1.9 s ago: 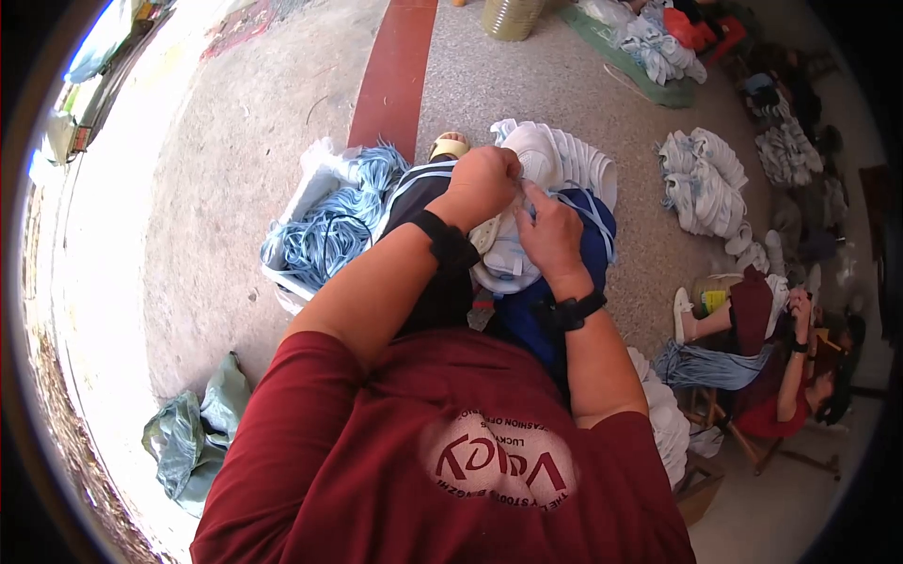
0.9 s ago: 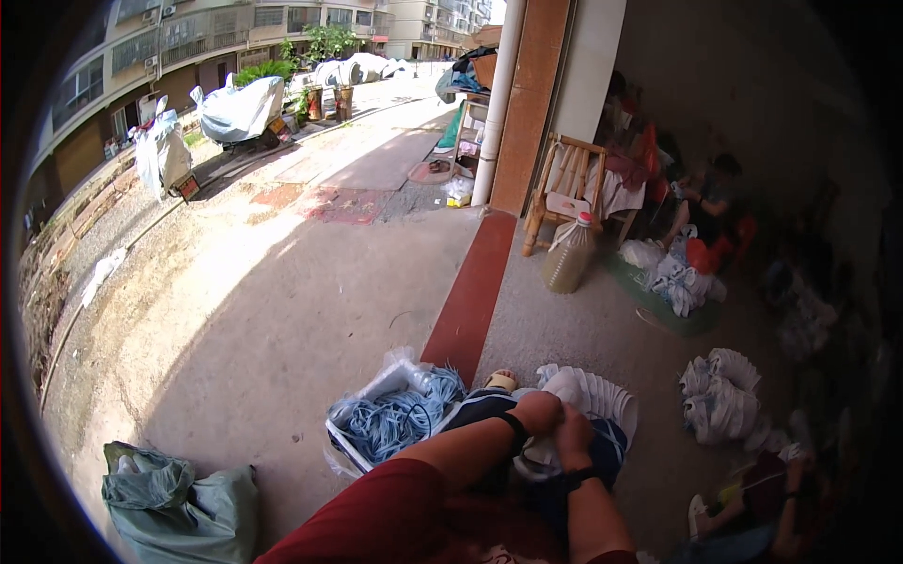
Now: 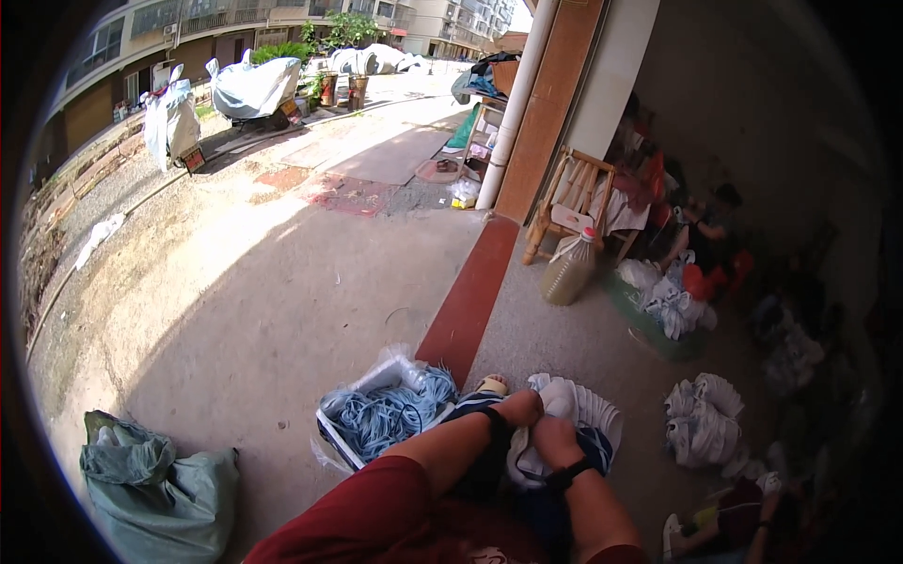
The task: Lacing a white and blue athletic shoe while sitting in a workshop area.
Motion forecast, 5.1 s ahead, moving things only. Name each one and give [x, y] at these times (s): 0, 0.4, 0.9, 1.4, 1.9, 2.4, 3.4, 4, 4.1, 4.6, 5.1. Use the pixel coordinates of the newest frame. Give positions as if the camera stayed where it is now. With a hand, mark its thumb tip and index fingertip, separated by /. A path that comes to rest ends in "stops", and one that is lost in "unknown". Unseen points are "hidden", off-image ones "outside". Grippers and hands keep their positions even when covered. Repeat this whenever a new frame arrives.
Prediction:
white athletic shoe: [540, 434] [545, 441] [601, 464] [601, 464] [601, 464] [601, 464] [546, 436] [543, 434] [547, 435] [549, 428] [550, 427]
light blue shoelace: [539, 423] [528, 473] [590, 495] [628, 521] [653, 481] [622, 475] [685, 429] [505, 471] [509, 481] [513, 485] [518, 483]
left hand: [534, 419]/[537, 418] [534, 424]/[536, 416] [585, 485]/[599, 473] [635, 528]/[628, 522] [642, 492]/[644, 487] [630, 478]/[632, 476] [549, 472]/[566, 455] [555, 476]/[542, 472] [554, 482]/[540, 477] [555, 484]/[538, 480] [560, 474]/[539, 474]
right hand: [539, 430]/[541, 434] [495, 539]/[511, 545] [607, 481]/[597, 495] [626, 507]/[631, 491] [651, 480]/[641, 468] [615, 480]/[597, 479] [855, 428]/[853, 414] [606, 404]/[599, 370] [600, 417]/[597, 393] [568, 429]/[567, 424] [570, 423]/[567, 426]

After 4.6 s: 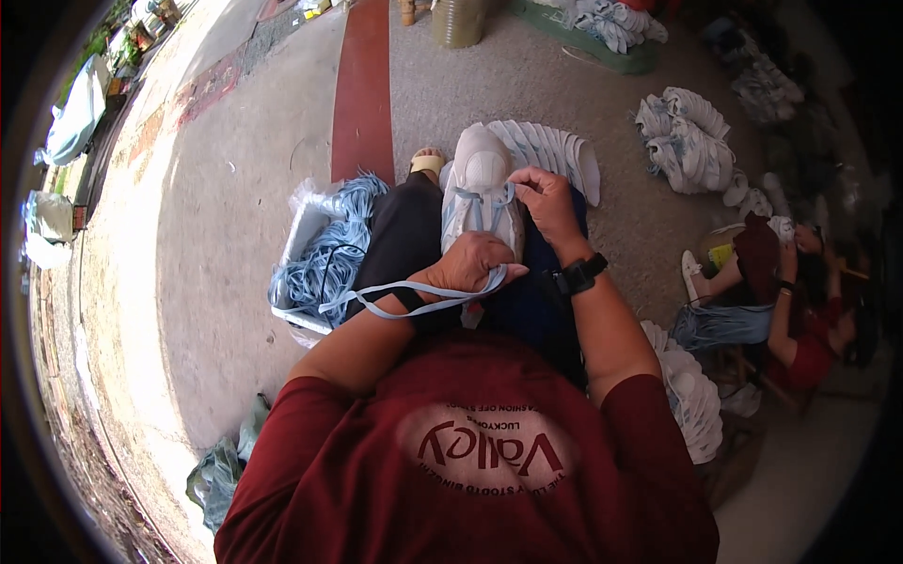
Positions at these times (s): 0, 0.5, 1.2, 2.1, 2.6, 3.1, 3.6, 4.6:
light blue shoelace: [473, 289] [476, 285] [475, 284] [483, 323] [486, 321] [488, 317] [487, 331] [482, 193]
left hand: [521, 273]/[500, 272] [521, 259]/[495, 265] [529, 272]/[506, 271] [538, 339]/[502, 342] [533, 331]/[498, 337] [530, 327]/[489, 331] [539, 340]/[509, 332] [253, 293]/[270, 301]
right hand: [513, 187]/[508, 180] [513, 178]/[510, 184] [476, 203]/[481, 196] [477, 175]/[480, 176] [493, 191]/[479, 181] [502, 191]/[486, 184] [504, 182]/[502, 177] [649, 295]/[646, 301]

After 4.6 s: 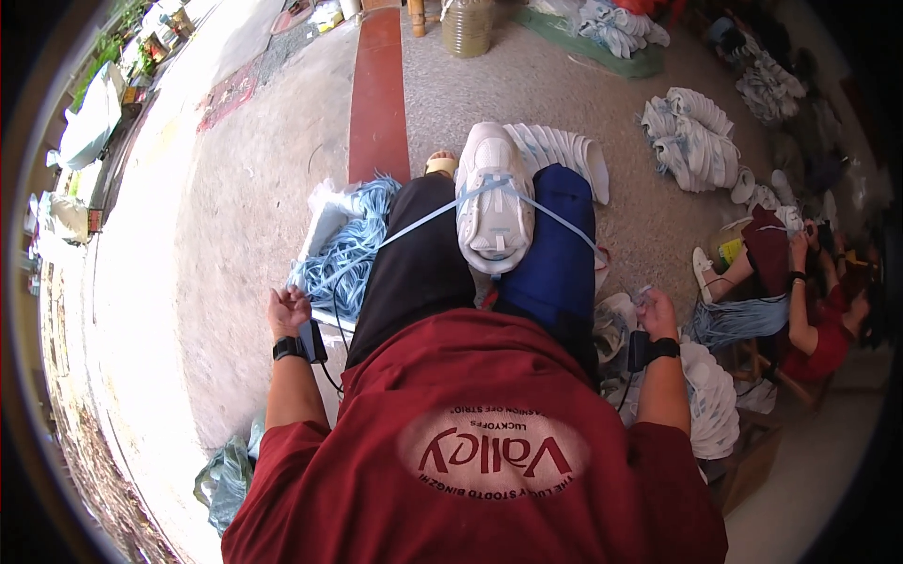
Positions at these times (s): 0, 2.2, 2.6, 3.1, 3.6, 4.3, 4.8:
light blue shoelace: [490, 185] [488, 182] [492, 182] [485, 180] [483, 179] [495, 168] [472, 179]
left hand: [268, 287]/[284, 294] [325, 273]/[324, 286] [461, 209]/[456, 214] [454, 187]/[448, 197] [465, 196]/[460, 204] [502, 194]/[501, 191] [436, 190]/[439, 196]
right hand: [657, 282]/[655, 288] [630, 295]/[634, 295] [522, 198]/[533, 199] [517, 176]/[519, 175] [506, 188]/[513, 185] [512, 187]/[510, 187] [496, 198]/[485, 193]

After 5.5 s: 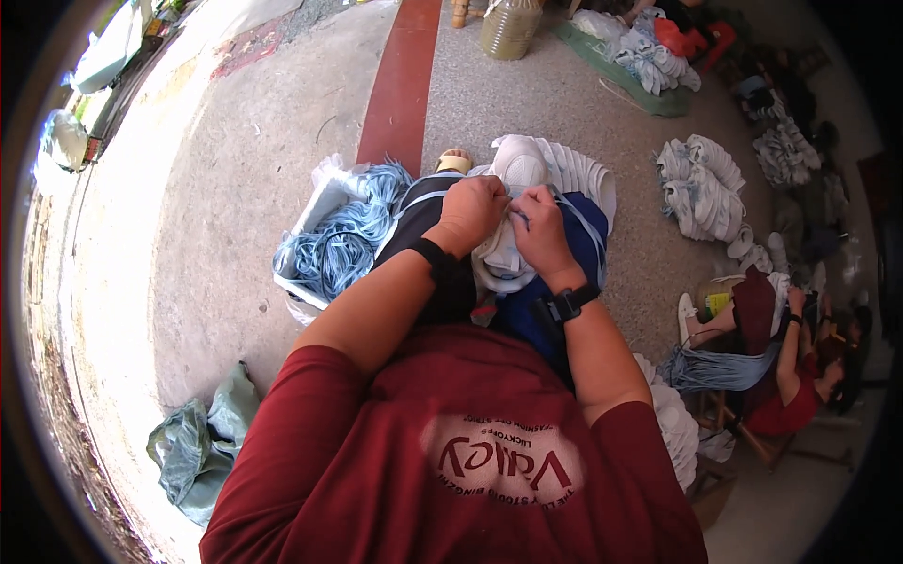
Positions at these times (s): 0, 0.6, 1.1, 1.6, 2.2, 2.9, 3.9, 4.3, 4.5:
left hand: [501, 197]/[492, 201] [504, 212]/[494, 208] [491, 206]/[492, 200] [500, 203]/[511, 191] [327, 221]/[328, 221] [466, 203]/[462, 188] [505, 193]/[502, 194] [497, 186]/[494, 193] [495, 191]/[495, 202]
right hand: [514, 215]/[514, 207] [517, 200]/[518, 199] [506, 203]/[506, 204] [545, 260]/[548, 271] [699, 321]/[695, 331] [537, 207]/[541, 200] [536, 224]/[546, 231] [534, 228]/[546, 236] [542, 217]/[548, 230]

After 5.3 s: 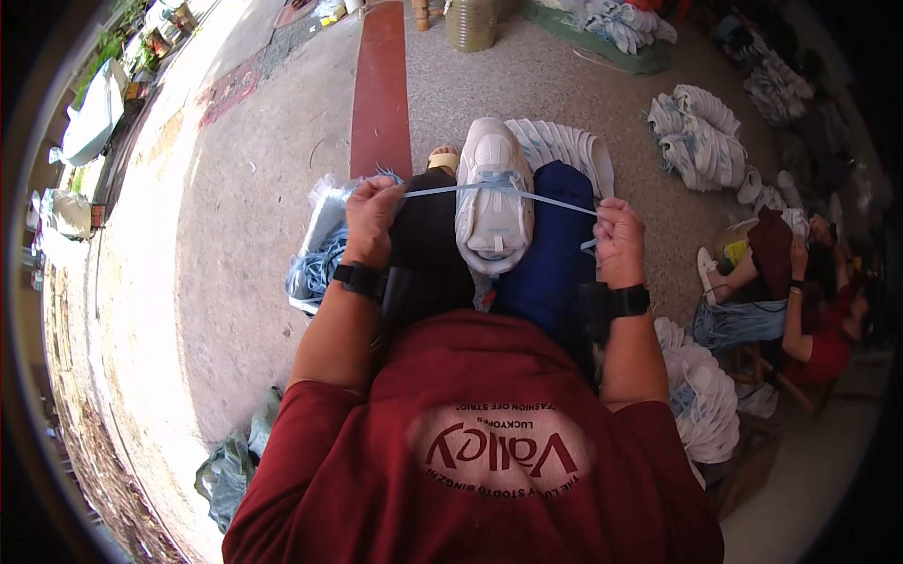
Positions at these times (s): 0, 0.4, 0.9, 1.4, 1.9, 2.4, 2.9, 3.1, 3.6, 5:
light blue shoelace: [495, 185] [491, 187] [494, 168] [504, 173] [497, 171] stops
left hand: [393, 188]/[385, 185] [421, 208]/[412, 187] [470, 183]/[476, 162] [483, 161]/[481, 159] [464, 175]/[461, 176] [306, 267]/[306, 269] [277, 359]/[277, 360] [271, 356]/[268, 363] [394, 223]/[394, 230] [464, 168]/[465, 175]
right hand: [592, 207]/[599, 202] [559, 218]/[571, 191] [520, 195]/[520, 169] [523, 189]/[529, 183] [548, 183]/[545, 185] [669, 285]/[669, 286] [690, 375]/[687, 378] [690, 378]/[688, 381] [555, 241]/[560, 243] [513, 183]/[520, 185]

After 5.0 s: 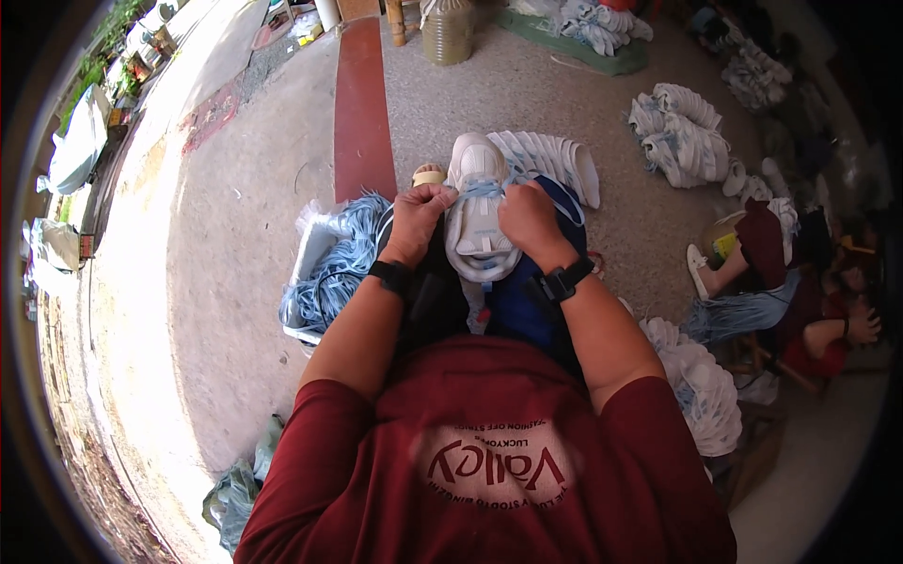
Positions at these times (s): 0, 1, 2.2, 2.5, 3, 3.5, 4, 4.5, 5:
light blue shoelace: [481, 189] [473, 184] [474, 200] [475, 200] [465, 197] [506, 200] [483, 202] stops
left hand: [453, 190]/[455, 197] [459, 188]/[459, 184] [469, 208]/[457, 204] [464, 210]/[455, 205] [454, 213]/[451, 211] [495, 208]/[484, 207] [263, 278]/[257, 271] [406, 219]/[402, 217] [457, 184]/[459, 191]
right hand: [503, 202]/[510, 203] [480, 204]/[481, 200] [478, 211]/[477, 205] [479, 211]/[478, 208] [480, 209]/[476, 208] [514, 229]/[513, 240] [724, 285]/[722, 290] [538, 215]/[539, 203] [508, 191]/[507, 199]

